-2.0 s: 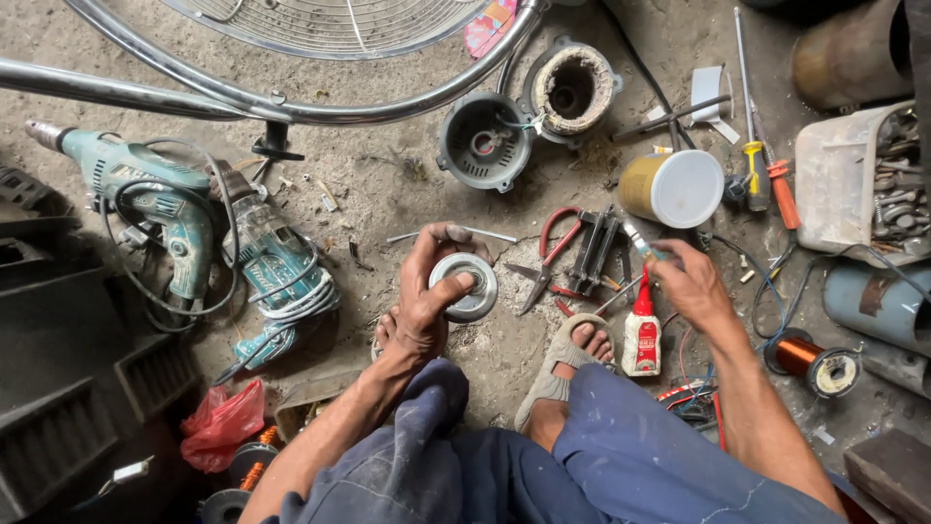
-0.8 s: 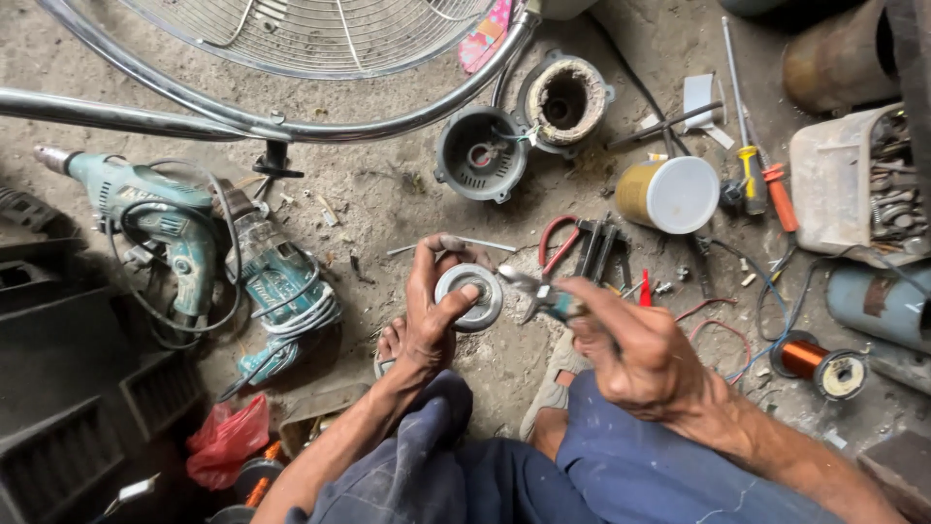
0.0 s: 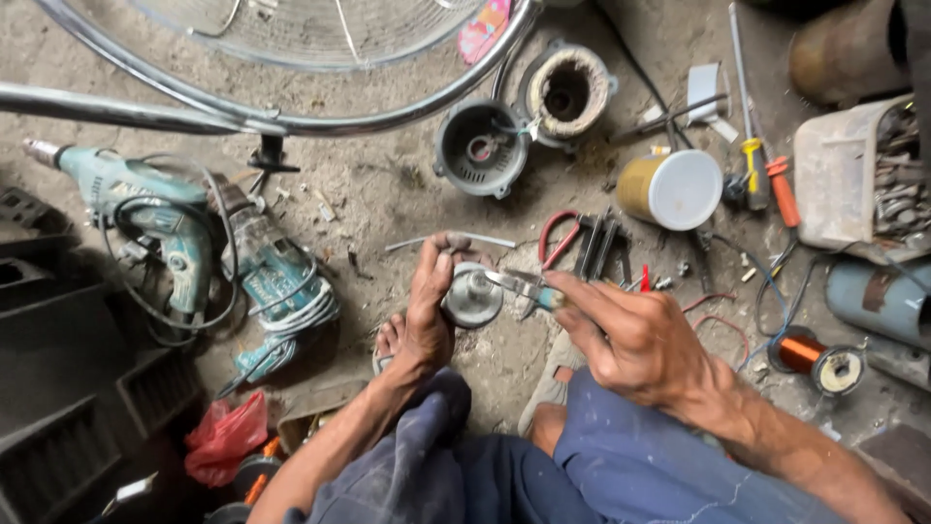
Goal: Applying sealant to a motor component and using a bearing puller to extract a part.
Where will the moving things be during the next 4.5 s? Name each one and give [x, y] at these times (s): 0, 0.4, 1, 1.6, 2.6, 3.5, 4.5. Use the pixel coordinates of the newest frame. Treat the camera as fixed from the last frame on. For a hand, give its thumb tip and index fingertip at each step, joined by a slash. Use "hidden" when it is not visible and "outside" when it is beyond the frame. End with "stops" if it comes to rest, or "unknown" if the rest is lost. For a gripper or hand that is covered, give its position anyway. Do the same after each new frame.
teal-handled cutting pliers: [532, 293] [533, 285] [536, 290] [534, 290] [525, 309] [542, 259] [513, 271]
left hand: [439, 259]/[460, 238] [421, 245]/[459, 239] [414, 252]/[455, 237] [402, 241]/[465, 239] [400, 242]/[480, 252] [417, 229]/[491, 264] [454, 276]/[489, 266]
right hand: [564, 313]/[552, 282] [566, 305]/[544, 272] [566, 313]/[549, 275] [566, 311]/[544, 277] [557, 317]/[531, 299] [563, 277]/[554, 265] [523, 297]/[524, 250]

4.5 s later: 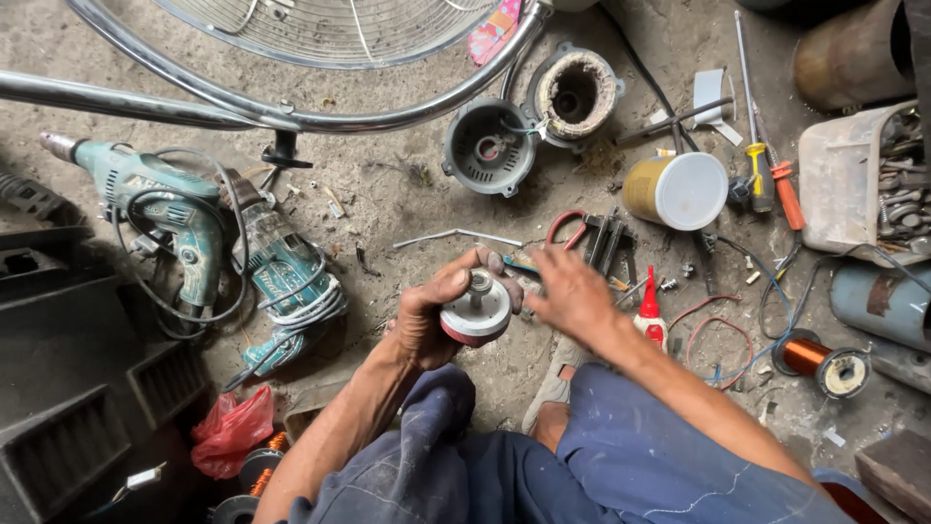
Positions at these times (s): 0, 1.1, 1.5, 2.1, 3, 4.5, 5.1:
round metal motor rotor with shaft: [476, 307] [466, 314] [475, 313] [469, 304] [486, 312] [584, 238] [548, 243]
teal-handled cutting pliers: [519, 269] [544, 319] [541, 317] [535, 305] [531, 301] [504, 311] hidden
left hand: [462, 273]/[495, 264] [461, 300]/[476, 270] [477, 325]/[479, 267] [464, 309]/[471, 250] [443, 246]/[485, 260] [490, 235]/[539, 268] [514, 216]/[571, 228]
right hand: [528, 299]/[530, 253] [580, 337]/[558, 306] [576, 333]/[564, 307] [572, 322]/[553, 292] [527, 323]/[501, 274] [600, 258]/[605, 228] [566, 289]/[572, 254]

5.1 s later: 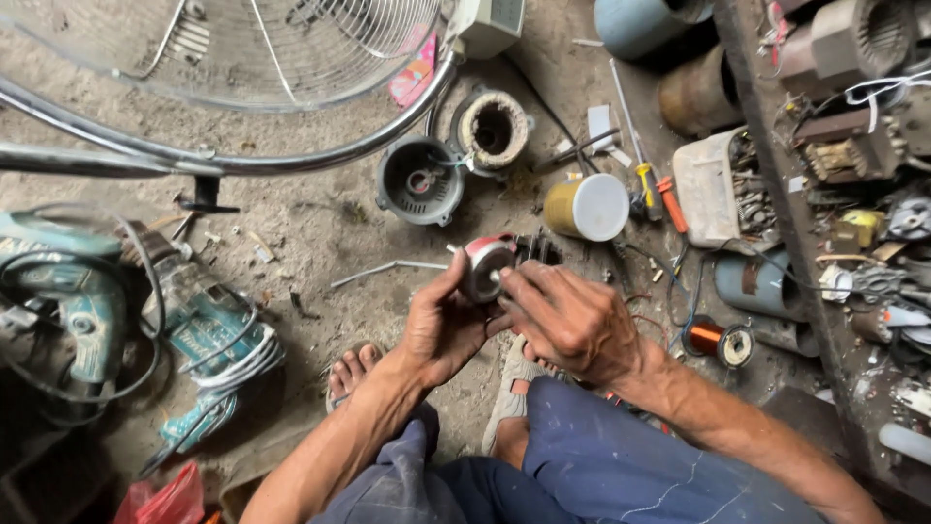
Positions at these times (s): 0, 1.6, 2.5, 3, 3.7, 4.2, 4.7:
round metal motor rotor with shaft: [489, 269] [445, 275] [404, 283] [403, 311] [386, 285] [447, 310] [532, 390]
white sealant bottle with red nozzle: [589, 297] [589, 297] [605, 319] [693, 135] [691, 146] [689, 158] [689, 158]
black metal bearing puller: [538, 250] [538, 250] [538, 250] [538, 250] [538, 250] [529, 262] [567, 257]
left hand: [455, 246]/[507, 253] [492, 320]/[462, 250] [449, 327]/[418, 246] [448, 353]/[407, 263] [427, 320]/[376, 235] [485, 368]/[464, 259] [537, 429]/[518, 363]

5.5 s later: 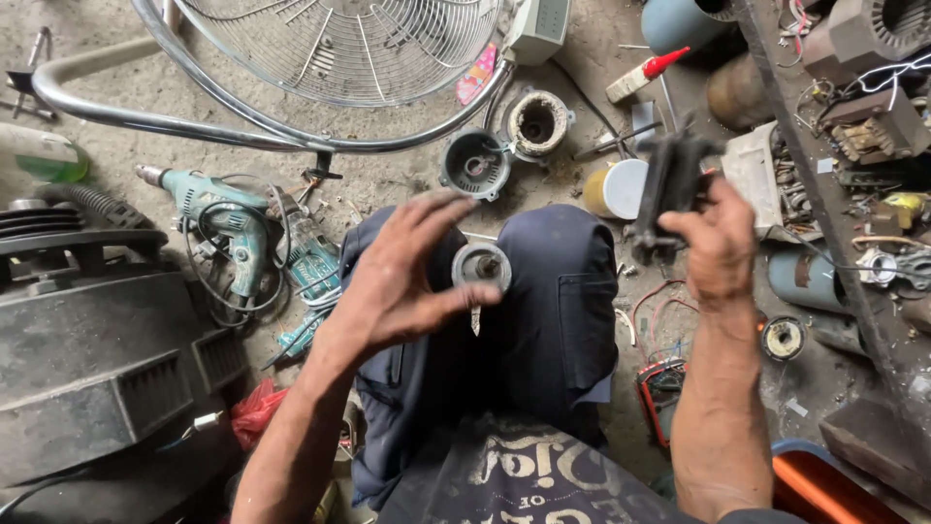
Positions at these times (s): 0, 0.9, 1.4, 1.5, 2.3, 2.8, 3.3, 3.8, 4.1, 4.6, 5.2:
black metal bearing puller: [669, 192] [495, 178] [512, 218] [506, 227] [482, 234] [486, 232] [485, 231] [493, 241] [496, 245] [494, 243] [470, 213]
left hand: [500, 301]/[476, 201] [528, 212]/[502, 125] [525, 242]/[529, 193] [528, 264]/[524, 223] [517, 264]/[524, 222] [522, 266]/[530, 207] [519, 262]/[520, 196] [523, 281]/[524, 220] [528, 287]/[529, 225] [525, 276]/[528, 217] [489, 212]/[482, 186]
right hand: [656, 219]/[665, 181] [532, 219]/[547, 195] [567, 123]/[580, 166] [526, 159]/[579, 186] [535, 208]/[575, 186] [518, 212]/[613, 182] [534, 198]/[589, 186] [548, 209]/[593, 184] [552, 229]/[603, 182] [553, 204]/[577, 181] [528, 257]/[531, 276]

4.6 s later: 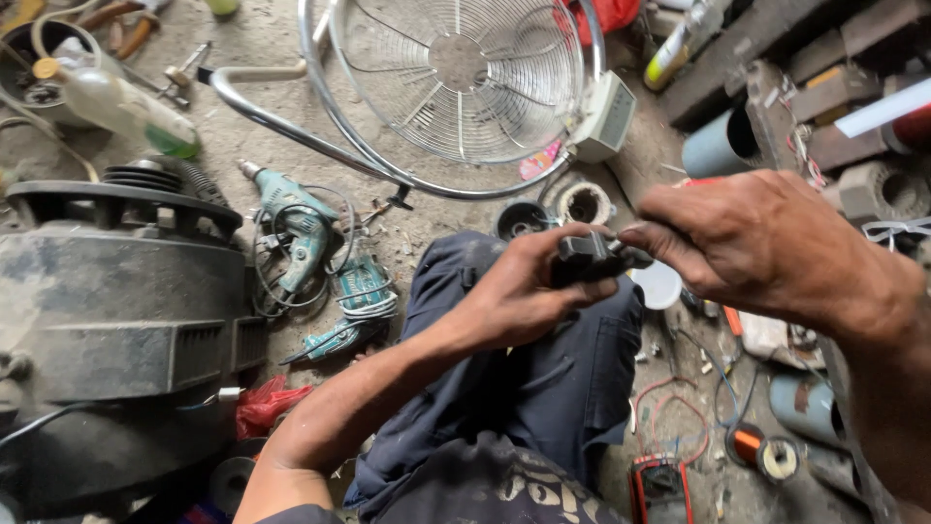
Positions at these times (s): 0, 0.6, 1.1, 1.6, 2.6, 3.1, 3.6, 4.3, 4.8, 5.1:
black metal bearing puller: [591, 256] [560, 239] [560, 243] [563, 244] [568, 246] [565, 225] [563, 219] [587, 229] [558, 228] [545, 215]
left hand: [603, 293]/[612, 248] [581, 238]/[576, 220] [595, 251]/[585, 211] [602, 256]/[589, 211] [611, 249]/[598, 209] [609, 233]/[594, 191] [609, 222]/[596, 184] [613, 245]/[590, 254] [599, 233]/[597, 233] [574, 217]/[568, 231]
right hand: [643, 237]/[665, 223] [593, 290]/[589, 309] [578, 305]/[577, 295] [588, 293]/[584, 305] [597, 278]/[582, 299] [608, 280]/[599, 265] [590, 290]/[592, 263] [582, 287]/[594, 240] [611, 272]/[603, 251] [532, 345]/[535, 279]

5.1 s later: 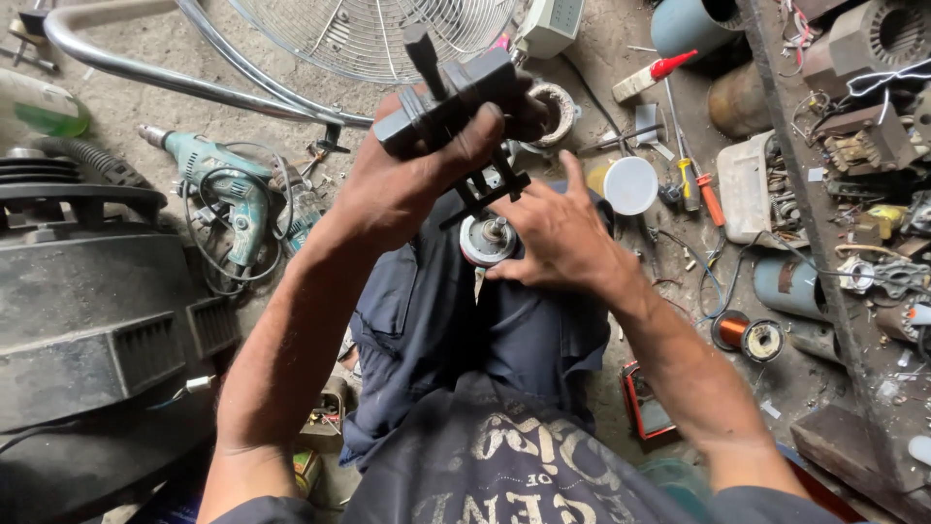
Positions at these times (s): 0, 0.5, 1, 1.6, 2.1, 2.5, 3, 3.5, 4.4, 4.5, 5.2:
black metal bearing puller: [458, 128] [478, 132] [463, 141] [477, 151] [470, 165] [472, 174] [462, 195] [470, 193] [484, 211] [484, 210] [477, 224]
left hand: [490, 125]/[496, 144] [510, 130]/[515, 111] [488, 133]/[511, 127] [507, 153]/[515, 134] [508, 166]/[510, 150] [505, 177]/[508, 164] [505, 197]/[513, 186] [511, 202]/[523, 181] [526, 223]/[521, 188] stops
right hand: [496, 275]/[488, 202] [510, 261]/[503, 185] [506, 257]/[499, 198] [498, 77]/[551, 82] [451, 100]/[535, 99] [451, 132]/[525, 92] [452, 154]/[521, 113] [472, 138]/[534, 137] [487, 175]/[516, 143] [475, 178]/[531, 148] [467, 182]/[523, 156]

